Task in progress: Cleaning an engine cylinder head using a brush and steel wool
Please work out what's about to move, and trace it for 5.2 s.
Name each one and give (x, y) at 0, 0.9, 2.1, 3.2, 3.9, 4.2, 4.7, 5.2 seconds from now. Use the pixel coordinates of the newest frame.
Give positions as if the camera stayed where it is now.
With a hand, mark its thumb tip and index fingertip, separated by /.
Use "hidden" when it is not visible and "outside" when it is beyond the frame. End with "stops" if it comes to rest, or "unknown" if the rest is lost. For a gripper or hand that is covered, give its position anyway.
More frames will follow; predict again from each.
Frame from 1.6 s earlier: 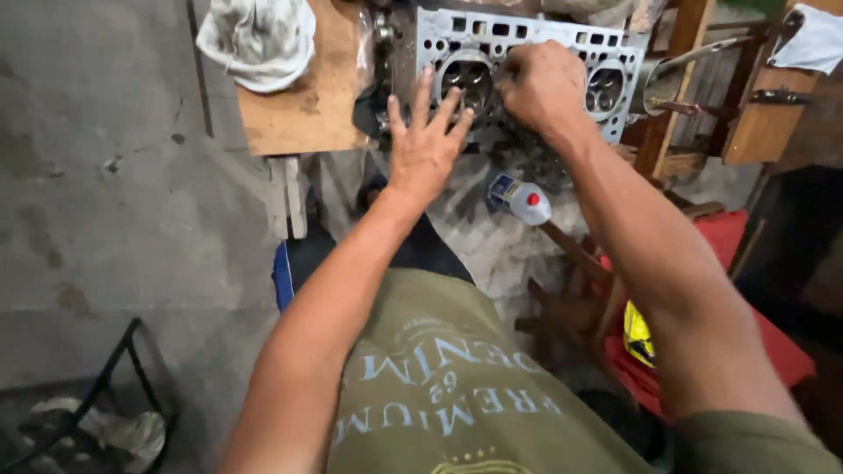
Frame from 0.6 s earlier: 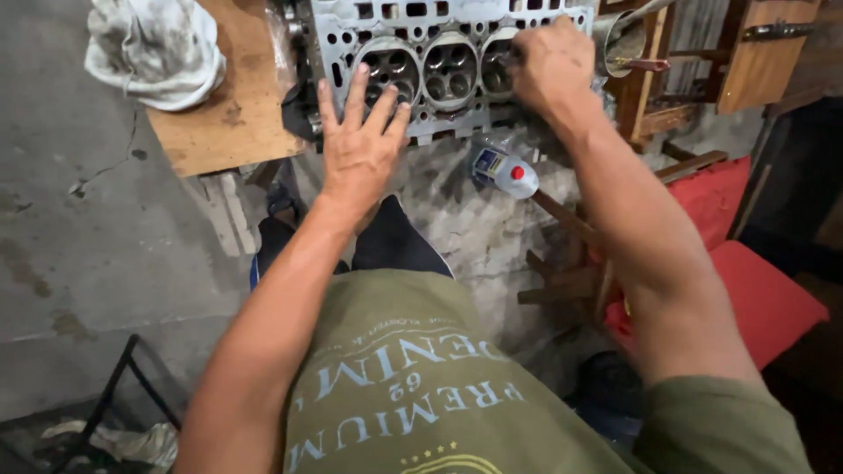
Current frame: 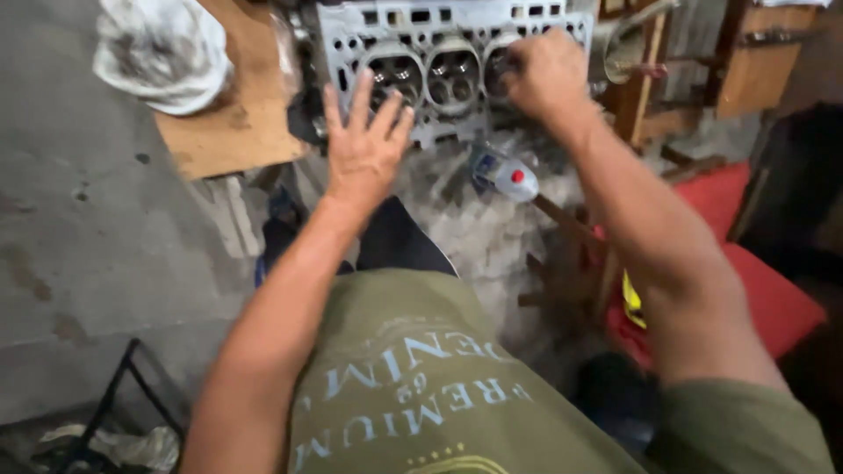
grey steel wool wad: (524, 105) (516, 105) (578, 93) (519, 106) (515, 99) (621, 119) (579, 101) (579, 108)
left hand: (405, 131)/(414, 109) (408, 128)/(412, 108) (407, 129)/(408, 106) (414, 128)/(416, 112) (410, 129)/(411, 108) (410, 131)/(410, 106) (440, 134)/(430, 100) (493, 126)/(485, 36)
right hand: (509, 76)/(513, 61) (499, 75)/(497, 69) (492, 57)/(496, 56) (503, 55)/(515, 52) (505, 69)/(507, 56) (606, 76)/(621, 49) (558, 65)/(562, 52) (553, 79)/(550, 64)

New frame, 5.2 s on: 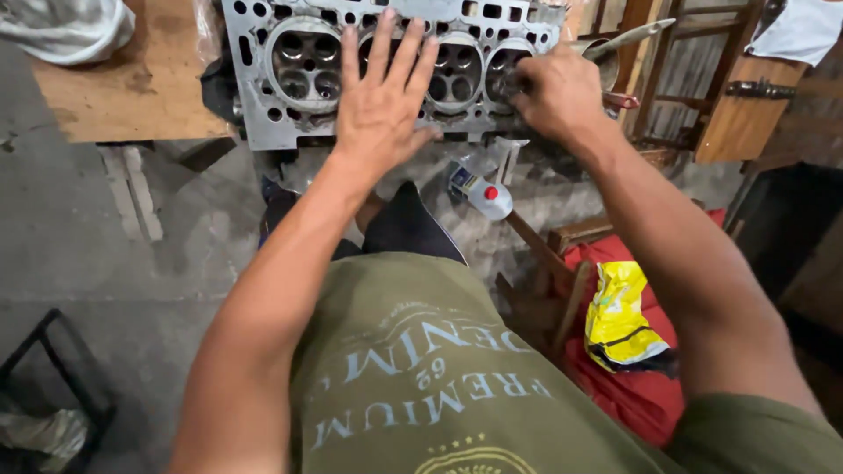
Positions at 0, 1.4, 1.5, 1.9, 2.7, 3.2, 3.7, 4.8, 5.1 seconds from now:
grey steel wool wad: (543, 132) (558, 117) (559, 115) (559, 112) (555, 115) (541, 116) (614, 117) (557, 134) (548, 138)
right hand: (517, 97)/(516, 79) (519, 90)/(527, 85) (518, 95)/(524, 88) (520, 72)/(526, 82) (511, 88)/(523, 84) (514, 84)/(521, 84) (595, 64)/(607, 37) (531, 85)/(534, 84) (522, 84)/(527, 76)

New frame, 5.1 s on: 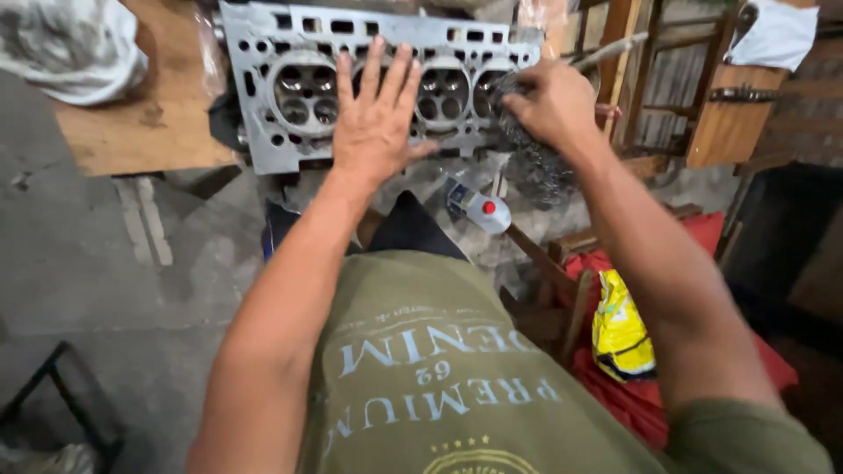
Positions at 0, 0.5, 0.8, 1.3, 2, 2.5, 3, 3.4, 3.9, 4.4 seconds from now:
grey steel wool wad: (532, 147) (499, 131) (524, 133) (505, 127) (501, 131) (539, 130) (529, 138) (398, 128) (323, 125) (342, 151)
left hand: (439, 148)/(419, 61) (438, 148)/(420, 62) (439, 148)/(419, 62) (439, 151)/(421, 65) (439, 151)/(422, 63) (440, 146)/(423, 61) (442, 150)/(424, 62) (316, 168)/(284, 131) (270, 160)/(263, 143) (263, 150)/(270, 143)
right hand: (504, 98)/(508, 91) (493, 83)/(504, 69) (519, 75)/(532, 68) (497, 75)/(509, 61) (486, 92)/(494, 77) (529, 80)/(533, 72) (512, 88)/(526, 77) (363, 87)/(364, 68) (293, 89)/(301, 81) (296, 94)/(301, 77)

